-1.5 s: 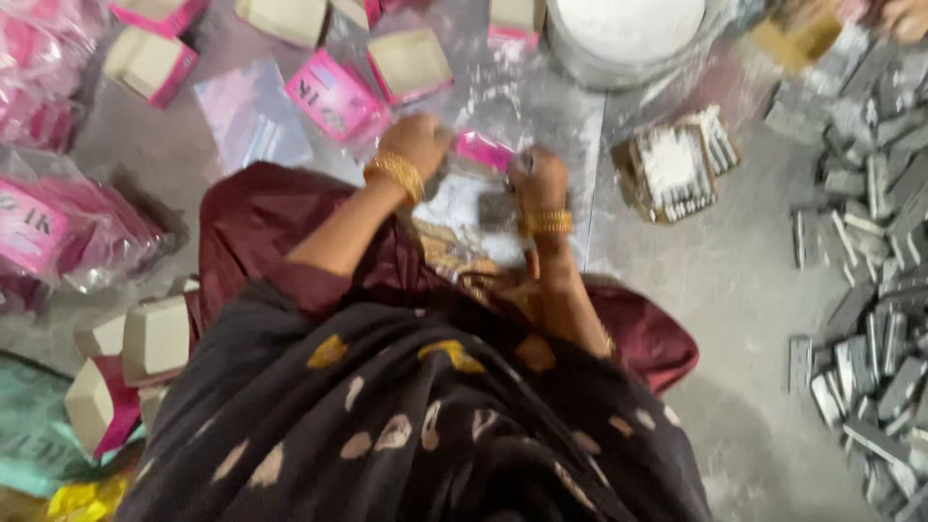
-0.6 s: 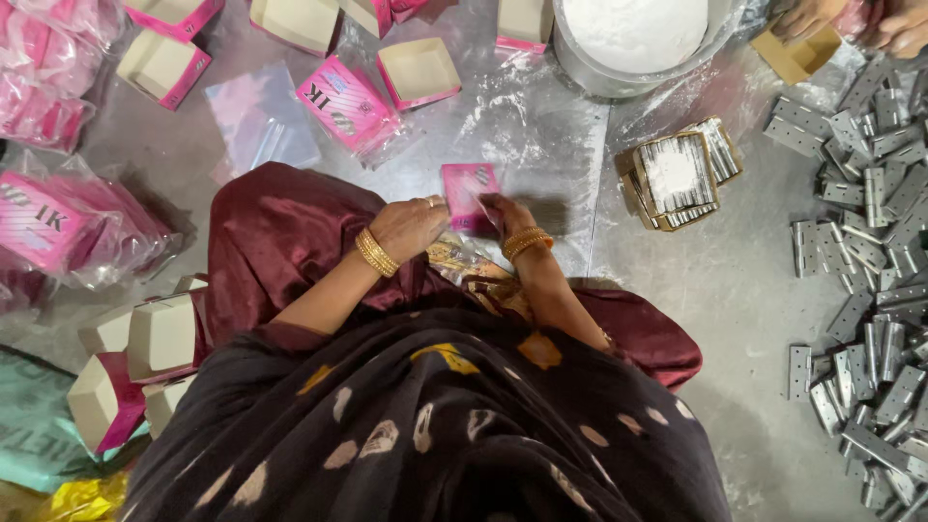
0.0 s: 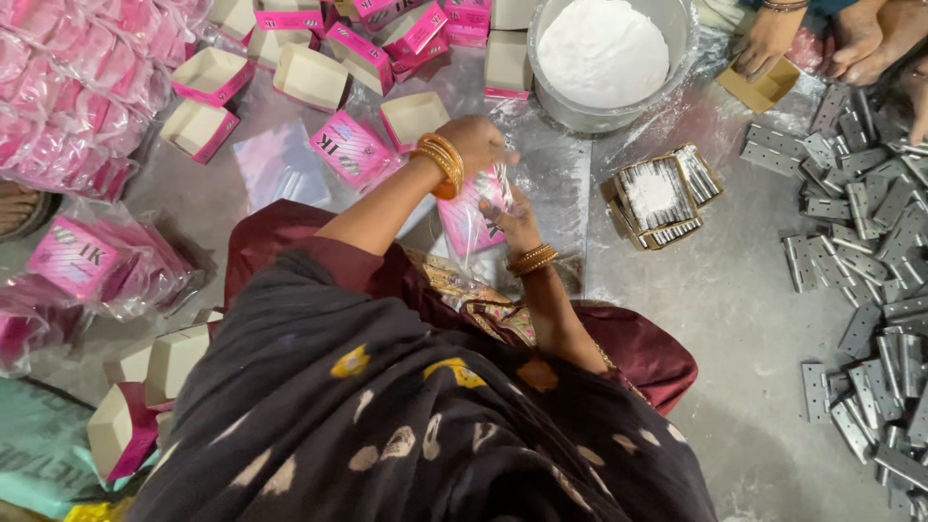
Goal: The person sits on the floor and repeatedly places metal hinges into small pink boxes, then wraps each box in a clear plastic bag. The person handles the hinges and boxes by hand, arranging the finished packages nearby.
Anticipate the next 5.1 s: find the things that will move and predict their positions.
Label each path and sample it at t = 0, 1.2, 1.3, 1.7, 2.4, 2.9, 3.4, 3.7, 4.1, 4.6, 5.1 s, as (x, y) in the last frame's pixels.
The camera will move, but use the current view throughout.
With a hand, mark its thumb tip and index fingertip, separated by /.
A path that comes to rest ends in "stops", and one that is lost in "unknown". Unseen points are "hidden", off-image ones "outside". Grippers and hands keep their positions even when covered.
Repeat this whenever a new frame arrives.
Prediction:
pink box in clear plastic bag: (474, 215) (497, 190) (505, 200) (477, 245) (112, 246) outside outside outside stops
pink box in clear plastic bag: (352, 149) (352, 149) (352, 149) (352, 149) (352, 149) (352, 149) (352, 149) (352, 149) (352, 149) (375, 160) (364, 160)
left hand: (512, 154)/(491, 157) (478, 217)/(471, 207) (480, 205)/(477, 201) (454, 208)/(448, 225) (168, 237)/(168, 248) outside (13, 319)/outside (115, 269)/(47, 293) (176, 231)/(116, 228) (380, 186)/(347, 131) (366, 193)/(332, 132)
right hand: (482, 207)/(488, 181) (517, 187)/(508, 187) (507, 191)/(498, 188) (511, 219)/(506, 222) (507, 222)/(505, 210) unknown

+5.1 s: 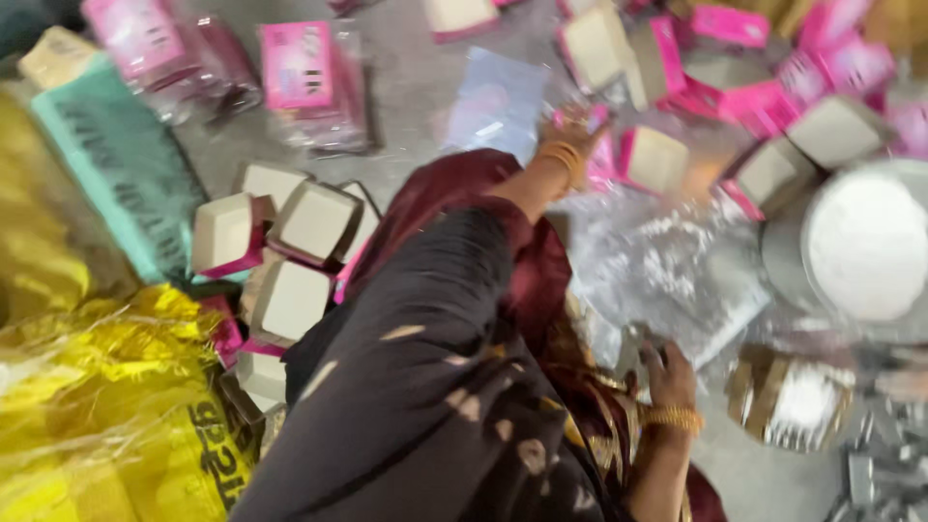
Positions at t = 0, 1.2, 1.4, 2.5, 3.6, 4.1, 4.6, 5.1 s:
pink box in clear plastic bag: (587, 142) (289, 31) (302, 53) (271, 47) stops
pink box in clear plastic bag: hidden (570, 159) (570, 159) (570, 159) (556, 113) (163, 38) (185, 53) (150, 29)
pink box lid: (315, 220) (315, 220) (315, 220) (315, 220) (315, 220) (315, 220) (315, 220) (289, 183)
left hand: (579, 187)/(606, 109) (346, 78)/outside (317, 92)/(294, 6) (495, 126)/(471, 116) (576, 109)/(518, 64) (226, 75)/(142, 66) (198, 61)/(127, 65) (357, 127)/(284, 127)
right hand: (646, 342)/(646, 334) (650, 343)/(645, 342) (649, 345)/(644, 340) (644, 344)/(645, 336) (636, 338)/(629, 331) (634, 336)/(628, 333) (628, 323)/(623, 320) (624, 325)/(617, 323)

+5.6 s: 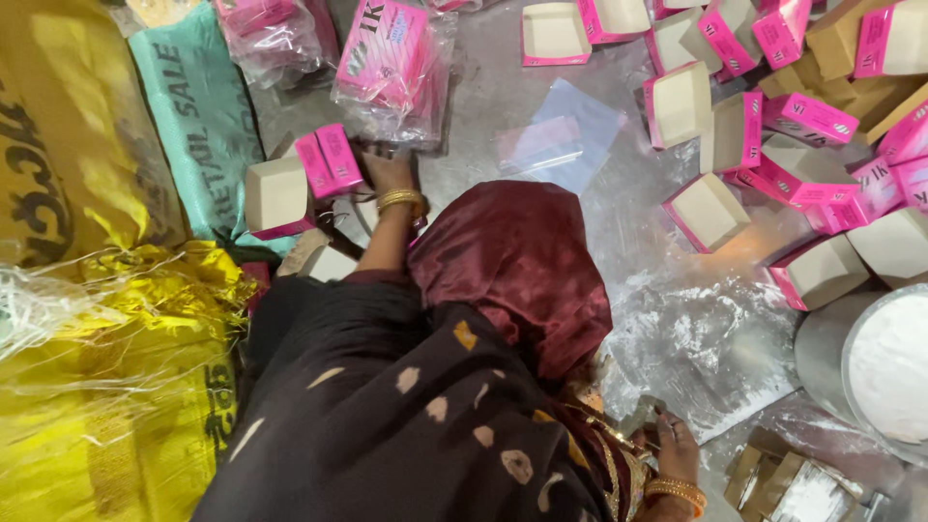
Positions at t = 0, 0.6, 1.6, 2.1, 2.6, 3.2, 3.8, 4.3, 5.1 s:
pink box in clear plastic bag: (383, 49) (380, 22) (363, 3) stops
stack of wrapped pink boxes: (397, 99) (404, 69) (392, 38) stops
pink box lid: (407, 239) (407, 239) (430, 94) (476, 189) (476, 189) (657, 142) outside outside (727, 393)
pink box lid: (329, 160) (398, 166) stops
brown cardboard box of hinges: (805, 496) (805, 496) (805, 496) (805, 496) (805, 496) (805, 496) (805, 496) (761, 515) (678, 331)
left hand: (416, 140)/(359, 126) (415, 111)/(403, 119) (441, 91)/(390, 69) (425, 170)/(411, 160) (427, 165)/(416, 165) (584, 144)/(579, 141) outside outside (724, 339)/(711, 321)
right hand: (662, 414)/(655, 408) (657, 400)/(648, 398) (660, 402)/(655, 394) (675, 421)/(671, 411) (683, 432)/(683, 422) (721, 459)/(722, 445) outside outside (668, 402)/(768, 407)

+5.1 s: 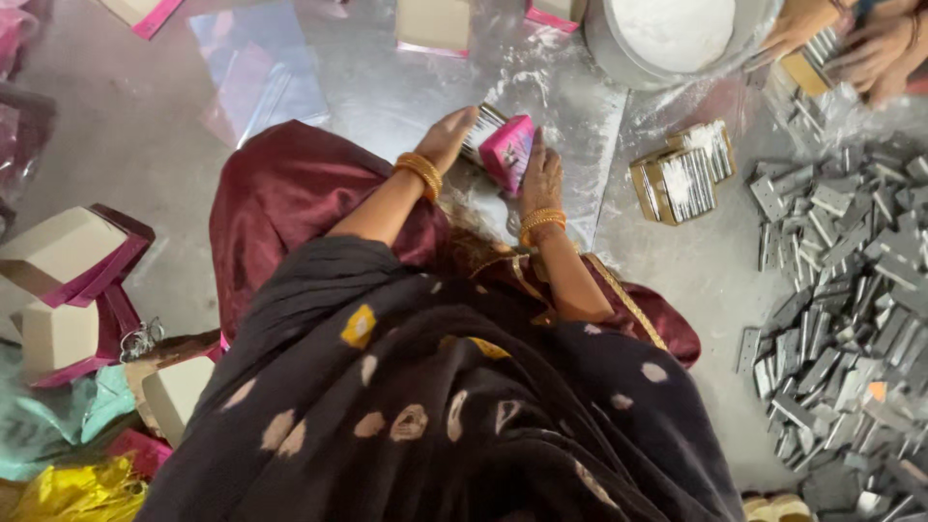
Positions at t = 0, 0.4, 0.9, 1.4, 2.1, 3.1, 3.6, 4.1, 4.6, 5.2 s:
pink box lid: (509, 152) (472, 178) (467, 170) (495, 165) (541, 158) (533, 173) (524, 172) (522, 164) (538, 159) (616, 175)
brown cardboard box of hinges: (484, 133) hidden hidden hidden (478, 150) hidden hidden (494, 170) (514, 164) (535, 153)
left hand: (470, 116)/(465, 109) (459, 138)/(450, 131) (446, 133)/(443, 157) (478, 146)/(483, 129) (494, 178)/(516, 145) (476, 172)/(489, 163) (477, 165)/(482, 156) (492, 181)/(498, 152) (498, 157)/(509, 145) (563, 184)/(566, 184)
right hand: (499, 198)/(546, 130) (449, 194)/(473, 137) (453, 156)/(459, 113) (453, 181)/(507, 110) (494, 168)/(531, 106) (498, 200)/(529, 141) (491, 180)/(537, 122) (487, 177)/(538, 114) (500, 162)/(565, 106) (613, 185)/(611, 168)

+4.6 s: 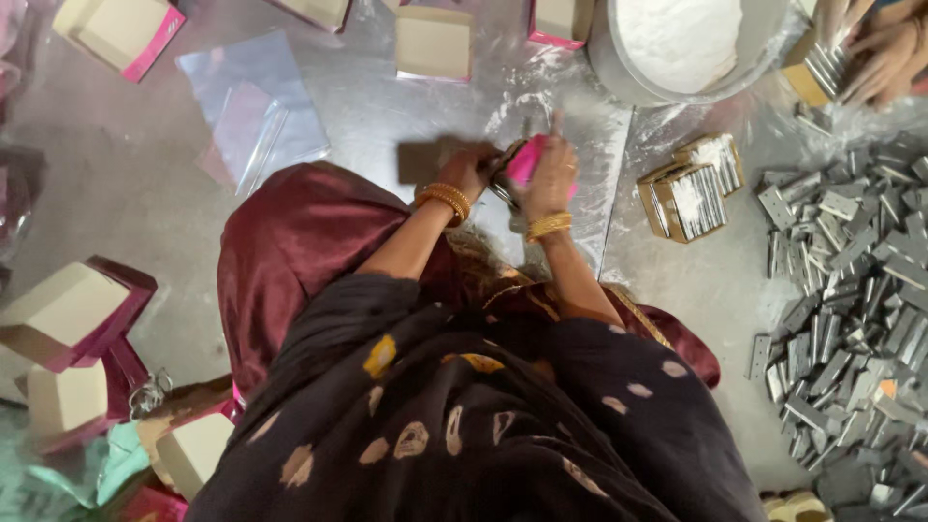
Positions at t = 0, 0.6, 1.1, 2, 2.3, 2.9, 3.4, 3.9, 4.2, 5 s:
pink box lid: (539, 165) (615, 176) (566, 186) (524, 166) (521, 170) (516, 172) (524, 174) (538, 191) (533, 159) (530, 161)
brown cardboard box of hinges: (506, 168) (536, 160) (544, 164) hidden hidden hidden hidden hidden hidden hidden
left hand: (495, 164)/(505, 151) (564, 189)/(567, 188) (500, 167)/(551, 138) (497, 151)/(502, 154) (497, 141)/(502, 145) (490, 189)/(491, 176) (495, 180)/(490, 170) (474, 185)/(503, 171) (479, 180)/(500, 146) (497, 164)/(509, 160)
right hand: (499, 169)/(562, 111) (615, 186)/(608, 169) (541, 226)/(614, 172) (489, 182)/(551, 114) (478, 194)/(518, 127) (484, 197)/(519, 123) (486, 176)/(535, 120) (490, 193)/(548, 135) (497, 181)/(557, 111) (493, 176)/(548, 107)

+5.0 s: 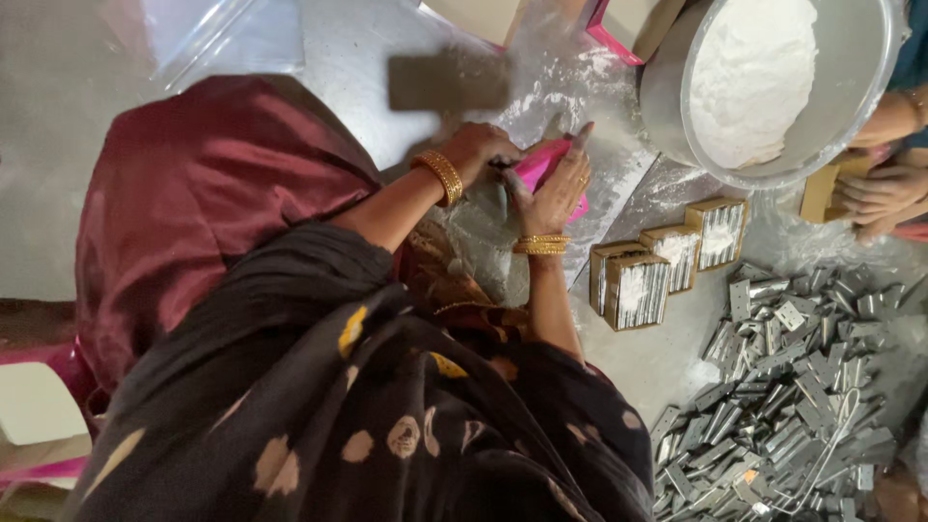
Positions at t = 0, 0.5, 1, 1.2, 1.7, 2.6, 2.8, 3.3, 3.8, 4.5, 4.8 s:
pink box lid: (550, 175) (551, 173) (551, 177) (547, 178) (553, 189) (562, 194) (556, 194) (601, 259) (679, 271) stops
brown cardboard box of hinges: hidden hidden hidden hidden hidden hidden hidden (547, 176) (543, 164) (529, 164) (533, 162)
left hand: (504, 158)/(517, 159) (513, 180)/(520, 161) (517, 185)/(517, 171) (520, 193)/(510, 173) (513, 187)/(538, 165) (518, 189)/(547, 170) (527, 193)/(549, 168) (510, 146)/(518, 137) (511, 129)/(530, 125) (505, 121)/(532, 119) (498, 122)/(532, 120)
right hand: (501, 172)/(595, 132) (504, 169)/(602, 128) (504, 174)/(589, 132) (499, 187)/(576, 130) (517, 203)/(570, 141) (519, 191)/(603, 150) (519, 180)/(587, 145) (633, 225)/(677, 220) (738, 300)/(750, 270) (718, 304)/(722, 270) (717, 305)/(726, 269)

